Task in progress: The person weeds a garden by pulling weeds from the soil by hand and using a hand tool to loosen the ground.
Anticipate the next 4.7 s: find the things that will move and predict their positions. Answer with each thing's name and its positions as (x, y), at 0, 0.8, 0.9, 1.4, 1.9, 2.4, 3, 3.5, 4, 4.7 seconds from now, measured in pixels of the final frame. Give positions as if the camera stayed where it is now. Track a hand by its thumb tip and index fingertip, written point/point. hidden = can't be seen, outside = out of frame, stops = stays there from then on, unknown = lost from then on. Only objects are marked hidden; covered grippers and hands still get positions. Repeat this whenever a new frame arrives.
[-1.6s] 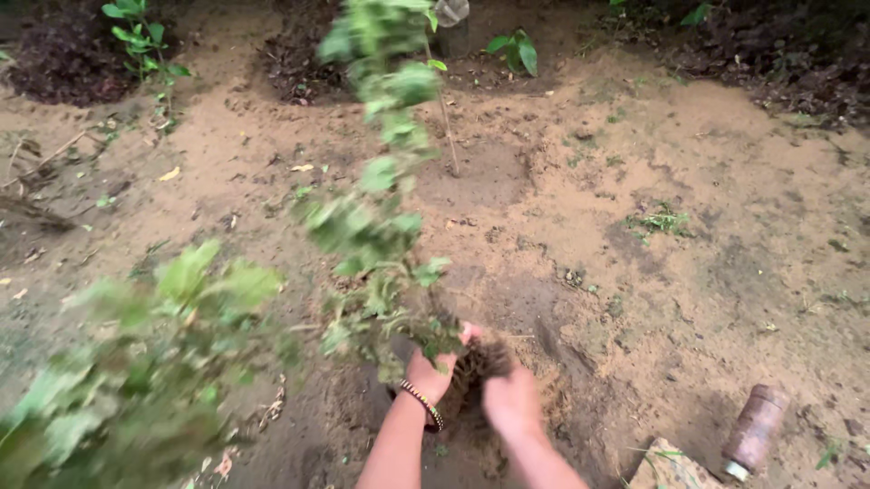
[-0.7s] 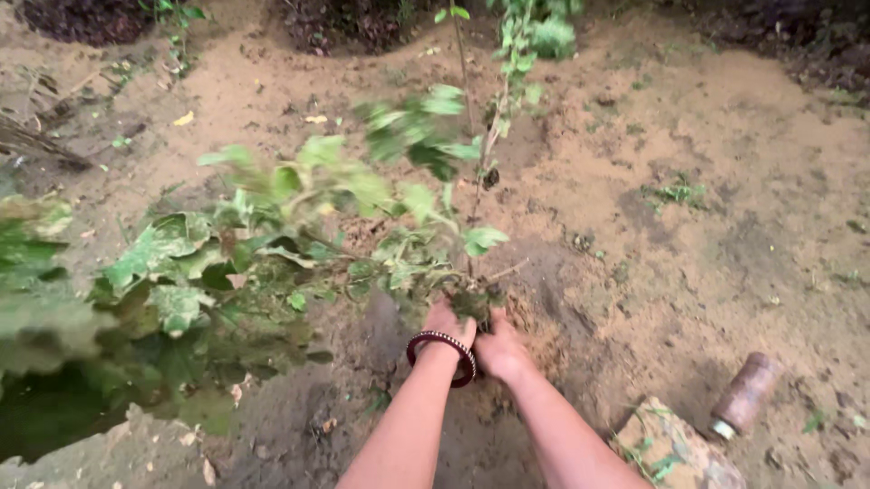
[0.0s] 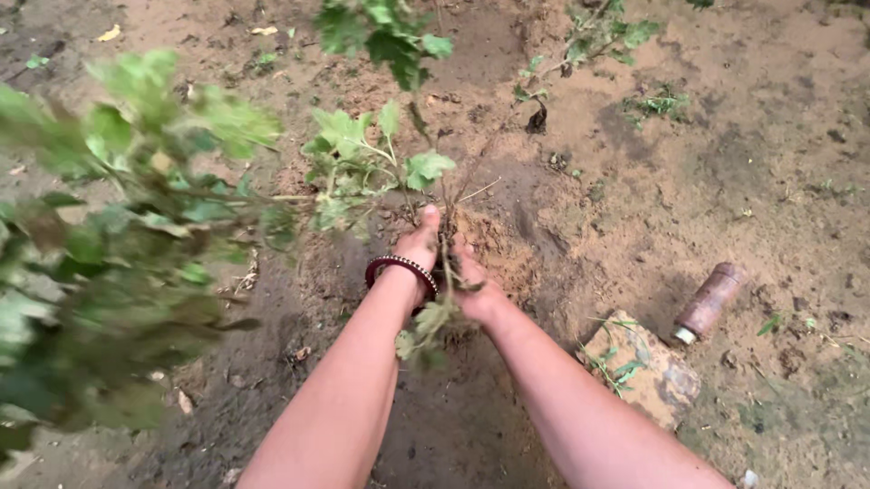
left hand: (429, 207)/(446, 245) (427, 315)/(409, 298) (441, 324)/(416, 303) (429, 260)/(442, 265) (446, 257)/(449, 259) (448, 272)/(449, 267) (408, 283)/(366, 239) (427, 300)/(397, 273) (426, 265)/(424, 258) (435, 287)/(426, 281)
right hand: (441, 279)/(437, 249) (496, 258)/(493, 266) (490, 283)/(491, 295) (436, 268)/(447, 258) (456, 265)/(461, 247) (512, 287)/(510, 244) (526, 263)/(523, 240) (480, 283)/(489, 276) (431, 272)/(446, 229) (482, 256)/(486, 241)

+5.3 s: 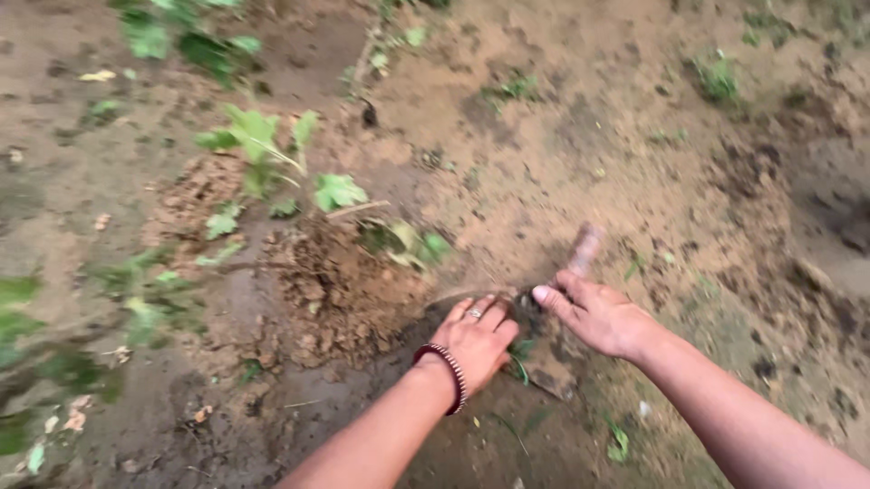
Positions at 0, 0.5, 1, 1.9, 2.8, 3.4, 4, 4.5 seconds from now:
hand hoe with wooden handle: (551, 323) (551, 323) (622, 319) (640, 408) (567, 406) (616, 386) (809, 230) (710, 186)
bunch of green weeds: (518, 356) (509, 257) (646, 363) (622, 436) (574, 488) (636, 439) (672, 182) (723, 167)
left hand: (504, 358)/(506, 328) (506, 276)/(509, 276) (586, 417)/(558, 394) (548, 451)/(555, 423) (531, 480)/(532, 475) (552, 441)/(558, 437) (603, 211)/(579, 228) (603, 217)/(589, 212)
right hand: (540, 293)/(558, 291) (537, 323)/(545, 291) (654, 253)/(654, 261) (629, 343)/(642, 352) (541, 342)/(558, 351) (591, 330)/(605, 345) (862, 146)/(864, 163) (749, 106)/(744, 115)

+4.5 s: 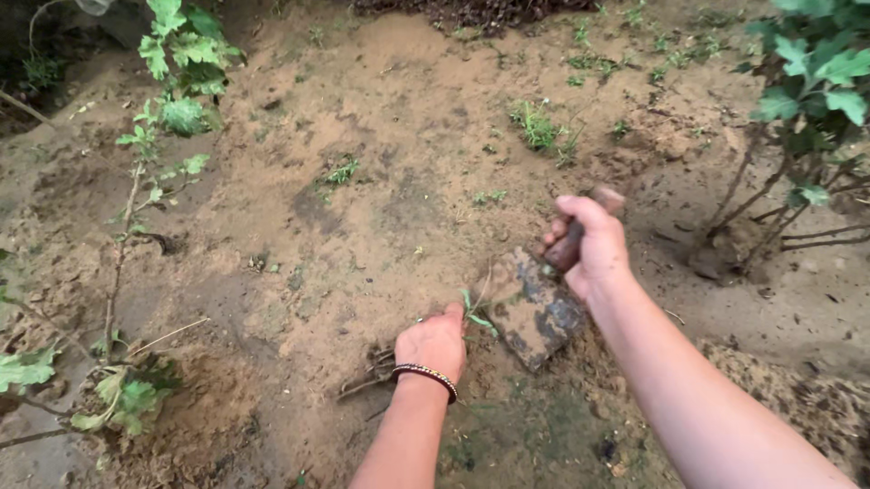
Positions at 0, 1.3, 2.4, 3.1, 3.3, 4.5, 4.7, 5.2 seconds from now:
hand hoe with wooden handle: (546, 288) (448, 401) (520, 257) (489, 269) (517, 241) (520, 212) (512, 228) (510, 255)
bunch of green weeds: (472, 312) (386, 430) (400, 251) (404, 227) (430, 207) (481, 200) (485, 194) (418, 177)
left hand: (462, 326)/(452, 319) (398, 470)/(373, 457) (408, 274)/(403, 266) (419, 244)/(409, 241) (440, 226)/(430, 214) (477, 216)/(470, 197) (478, 214)/(473, 206) (432, 181)/(424, 187)
right hand: (564, 202)/(564, 209) (442, 315)/(446, 322) (583, 186)/(584, 202) (527, 194)/(534, 206) (572, 176)/(575, 189) (565, 164)/(565, 177) (557, 190)/(555, 203) (571, 227)/(552, 236)

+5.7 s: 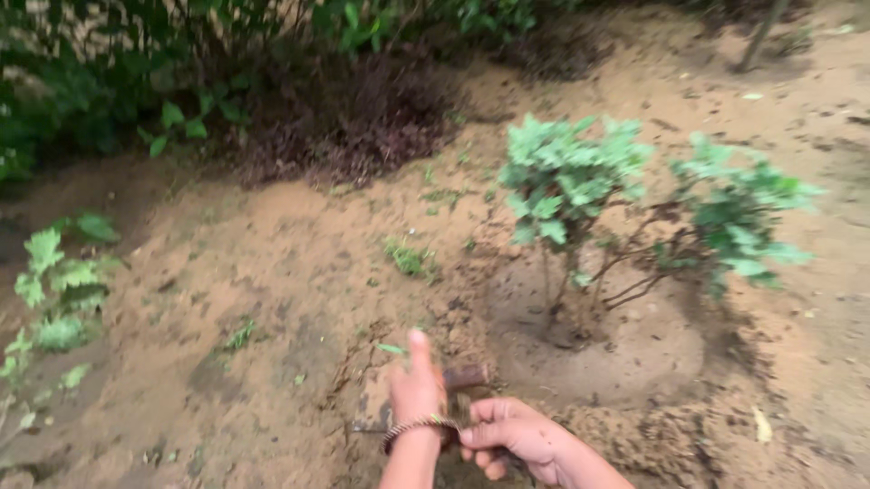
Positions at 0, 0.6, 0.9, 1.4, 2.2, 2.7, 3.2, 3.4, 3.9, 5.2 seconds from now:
hand hoe with wooden handle: (394, 391) (394, 391) (394, 391) (394, 391) (467, 275) (460, 260) (456, 249) (467, 197) (476, 233) (477, 256)
bunch of green weeds: (396, 353) (435, 377) (386, 323) (384, 279) (413, 253) (425, 300) (408, 288) (437, 267) (449, 285) (451, 287)
left hand: (415, 335)/(428, 359) (462, 364)/(462, 376) (410, 301)/(418, 323) (404, 285)/(411, 300) (416, 270)/(418, 265) (457, 314)/(451, 310) (420, 276)/(424, 306) (439, 276)/(446, 278) (450, 292)/(445, 299) (457, 304)/(453, 307)
right hand: (459, 433)/(461, 437) (494, 404)/(494, 389) (475, 351)/(470, 334) (482, 382)/(471, 355) (498, 270)/(503, 258) (524, 249)/(527, 243) (518, 242)/(524, 234) (525, 195)/(538, 191) (513, 222)/(522, 219) (510, 236)/(513, 235)

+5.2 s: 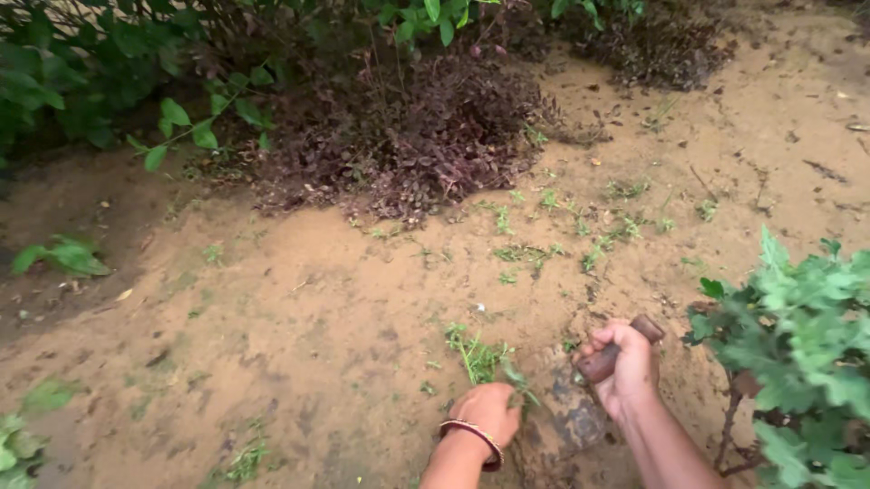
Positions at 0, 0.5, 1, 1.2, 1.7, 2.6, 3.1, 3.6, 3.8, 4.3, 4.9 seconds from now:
hand hoe with wooden handle: (574, 387) (603, 375) (551, 358) (543, 379) (542, 338) (532, 360) (383, 378) (345, 428) (330, 458) (377, 438) (419, 425)
bunch of green weeds: (508, 378) (474, 351) (478, 356) (473, 365) (482, 345) (346, 355) (274, 404) (301, 423) (293, 433) (185, 469) (276, 412)
left hand: (515, 408)/(508, 404) (469, 376)/(462, 368) (470, 373)/(473, 372) (457, 386)/(464, 377) (488, 367)/(475, 329) (360, 366)/(355, 373) (284, 424)/(266, 407) (287, 451)/(285, 437) (281, 460)/(281, 445) (201, 457)/(194, 472) (305, 418)/(299, 409)
right hand: (603, 333)/(608, 333) (631, 317)/(638, 316) (576, 290)/(578, 295) (543, 309)/(548, 314) (580, 282)/(584, 286) (520, 315)/(529, 322) (404, 297)/(413, 305) (369, 363)/(384, 365) (337, 389)/(354, 382) (377, 377)/(394, 371) (399, 366)/(402, 353)

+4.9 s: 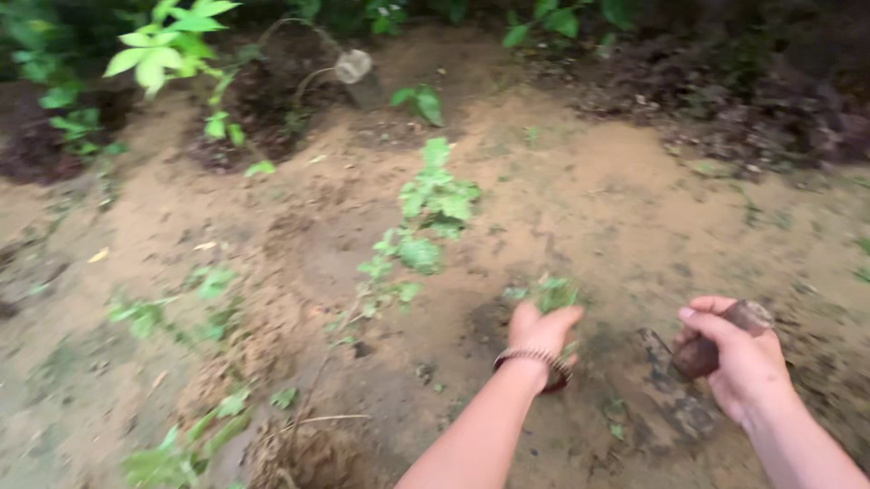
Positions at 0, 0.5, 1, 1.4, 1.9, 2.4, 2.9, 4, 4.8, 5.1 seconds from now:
hand hoe with wooden handle: (680, 374) (518, 321) (553, 328) stops
bunch of green weeds: (549, 295) (380, 425) (351, 385) (344, 385) (357, 384) (425, 376) (370, 406) (410, 391) (546, 325) (578, 285)
left hand: (575, 311)/(565, 303) (397, 405)/(393, 411) (364, 360)/(368, 364) (359, 377)/(355, 365) (372, 380)/(370, 378) (440, 394)/(416, 385) (377, 399)/(393, 403) (411, 373)/(421, 377) (537, 297)/(540, 317) (603, 264)/(634, 303)
right hand: (690, 312)/(695, 302) (503, 330)/(496, 304) (409, 351)/(403, 337) (356, 359)/(366, 343) (393, 349)/(382, 347) (452, 371)/(445, 341) (387, 398)/(387, 396) (444, 420)/(422, 393) (588, 379)/(580, 340) (633, 307)/(633, 309)

